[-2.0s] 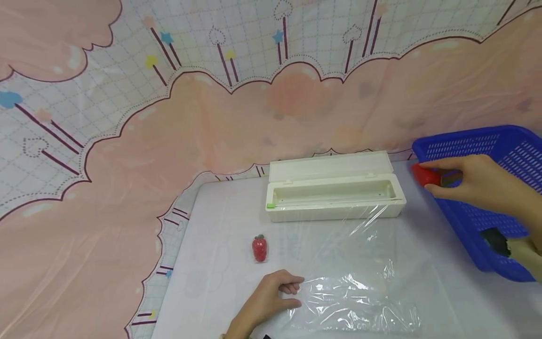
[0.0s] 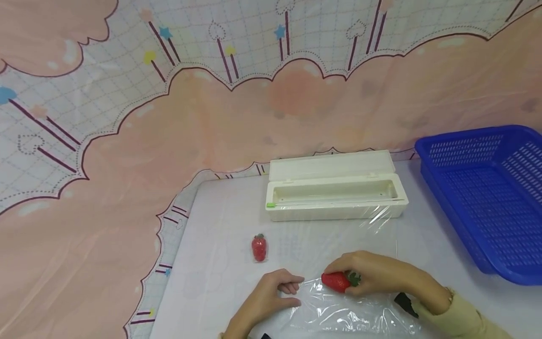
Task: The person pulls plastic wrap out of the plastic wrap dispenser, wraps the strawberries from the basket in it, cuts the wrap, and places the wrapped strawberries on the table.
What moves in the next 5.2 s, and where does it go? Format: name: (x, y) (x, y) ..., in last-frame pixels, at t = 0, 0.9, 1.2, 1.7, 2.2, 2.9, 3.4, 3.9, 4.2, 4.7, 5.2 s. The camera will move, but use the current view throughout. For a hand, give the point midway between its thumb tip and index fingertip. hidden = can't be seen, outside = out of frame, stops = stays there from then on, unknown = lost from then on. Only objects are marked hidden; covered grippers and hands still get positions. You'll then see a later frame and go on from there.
clear plastic wrap sheet: (347, 297) (347, 297) (347, 297) (347, 297) (347, 297) (346, 281) (344, 280) (341, 276) (339, 273) (338, 271) (338, 267)
left hand: (297, 292) (297, 291) (297, 292) (298, 294) (298, 302) (292, 323) (287, 321) (285, 314) (283, 307) (281, 284) (284, 270)
right hand: (329, 284) (334, 295) (331, 293) (349, 288) (363, 291) (378, 312) (373, 301) (376, 298) (378, 289) (377, 273) (373, 266)

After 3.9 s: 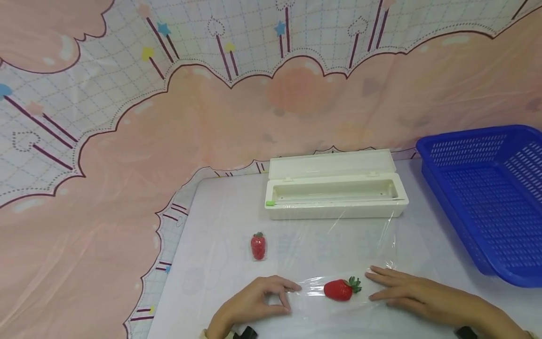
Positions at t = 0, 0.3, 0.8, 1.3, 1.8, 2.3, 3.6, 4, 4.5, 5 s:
red strawberry with green leaves: (340, 290) (340, 287) (338, 279) (336, 272) (335, 269) (334, 268) (335, 267) (333, 266) stops
clear plastic wrap sheet: (339, 277) (336, 274) (335, 271) (336, 267) (335, 265) (334, 264) (334, 263) (332, 261) stops
left hand: (283, 312) (281, 305) (279, 282) (283, 268) (282, 265) (279, 262) (276, 262) (277, 261) (274, 263) (273, 259)
right hand: (374, 297) (376, 289) (375, 273) (372, 265) (371, 263) (371, 263) (372, 262) (370, 257) stops

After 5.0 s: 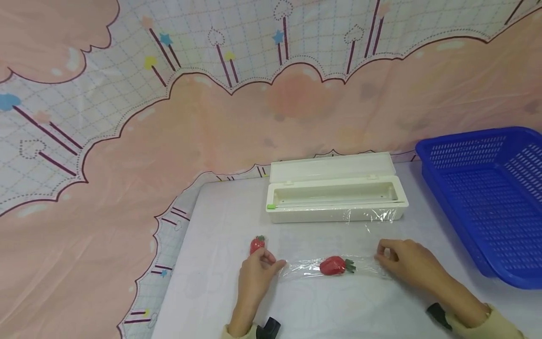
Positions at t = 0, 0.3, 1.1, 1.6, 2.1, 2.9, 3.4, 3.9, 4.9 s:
red strawberry with green leaves: (335, 266) (335, 266) (335, 266) (335, 267) (335, 261) (333, 250) (332, 246) (330, 241) (330, 240)
clear plastic wrap sheet: (332, 261) (333, 261) (334, 259) (334, 257) (335, 252) (334, 243) (333, 240) (331, 237) (331, 236)
left hand: (274, 263) (282, 259) (316, 270) (319, 269) (319, 264) (315, 252) (315, 249) (312, 244) (312, 241)
right hand: (371, 259) (365, 255) (342, 268) (340, 269) (339, 265) (335, 252) (335, 248) (336, 242) (335, 240)

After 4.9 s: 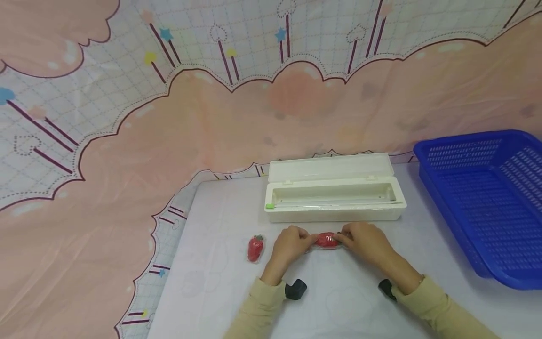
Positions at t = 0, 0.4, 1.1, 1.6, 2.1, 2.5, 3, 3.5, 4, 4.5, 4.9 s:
clear plastic wrap sheet: (329, 236) (326, 237) (324, 237) (318, 241) (320, 241) (309, 244) (299, 239) (298, 239) (300, 239) stops
left hand: (310, 241) (308, 239) (304, 240) (303, 239) (300, 239) (295, 238) (283, 232) (271, 222) (264, 210) stops
right hand: (333, 240) (330, 236) (320, 238) (311, 237) (302, 241) (302, 243) (302, 246) (303, 245) (299, 245) stops

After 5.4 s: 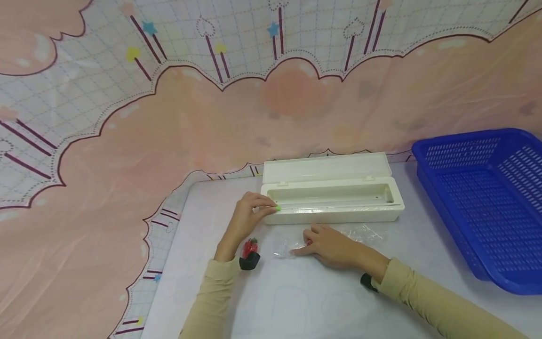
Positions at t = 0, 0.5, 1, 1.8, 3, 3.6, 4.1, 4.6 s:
clear plastic wrap sheet: (297, 240) (296, 241) (297, 242) (297, 241) (360, 237) (362, 241) (369, 240) (364, 239)
green sliding cutter: (277, 208) (282, 208) (290, 208) (301, 208) (355, 206) (378, 204) (404, 202) (399, 202)
left hand: (271, 209) (278, 209) (285, 208) (296, 207) (350, 205) (371, 205) (397, 204) (387, 202)

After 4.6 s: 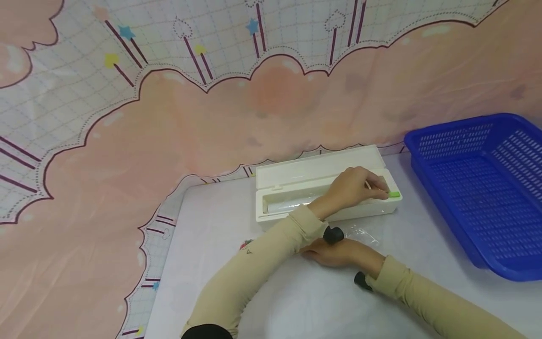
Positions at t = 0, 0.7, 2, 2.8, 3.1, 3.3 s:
clear plastic wrap sheet: (360, 234) (355, 233) (349, 233) (316, 240) stops
left hand: (381, 195) (337, 207) (295, 248) (296, 250) (295, 248) (293, 243)
right hand: (293, 251) (292, 251) (290, 247) (310, 242) (317, 244) (321, 246)

